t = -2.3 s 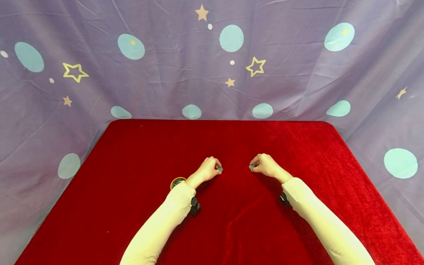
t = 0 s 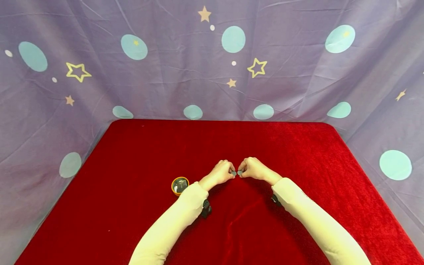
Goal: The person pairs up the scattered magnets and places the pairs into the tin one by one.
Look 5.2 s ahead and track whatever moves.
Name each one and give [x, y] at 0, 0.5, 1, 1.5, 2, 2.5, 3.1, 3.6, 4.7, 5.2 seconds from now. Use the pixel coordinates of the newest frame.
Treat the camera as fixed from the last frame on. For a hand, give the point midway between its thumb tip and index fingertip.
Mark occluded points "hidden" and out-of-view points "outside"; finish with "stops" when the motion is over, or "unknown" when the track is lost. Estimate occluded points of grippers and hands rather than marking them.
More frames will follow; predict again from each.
small round gray magnet: [234, 173] [234, 173] [234, 174] [234, 174] [234, 173] [234, 174] [234, 174] [234, 175] [229, 176] [218, 177]
left hand: [230, 174] [230, 174] [227, 173] [215, 176] [197, 180] [181, 183] [173, 184] stops
right hand: [235, 174] [235, 175] [235, 174] [232, 174] [230, 174] [229, 174] [229, 175] [229, 175] [224, 177] [213, 177]

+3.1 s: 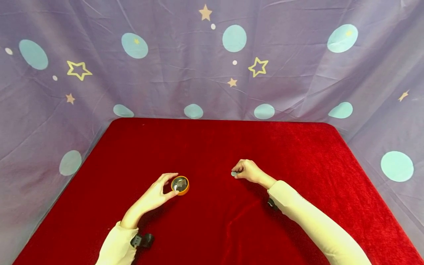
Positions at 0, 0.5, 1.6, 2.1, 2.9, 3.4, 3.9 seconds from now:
small round gray magnet: [234, 174] [234, 175] [228, 176] [218, 177] [201, 179] [192, 181] hidden
right hand: [229, 174] [229, 175] [224, 176] [213, 177] [197, 180] [187, 182] unknown

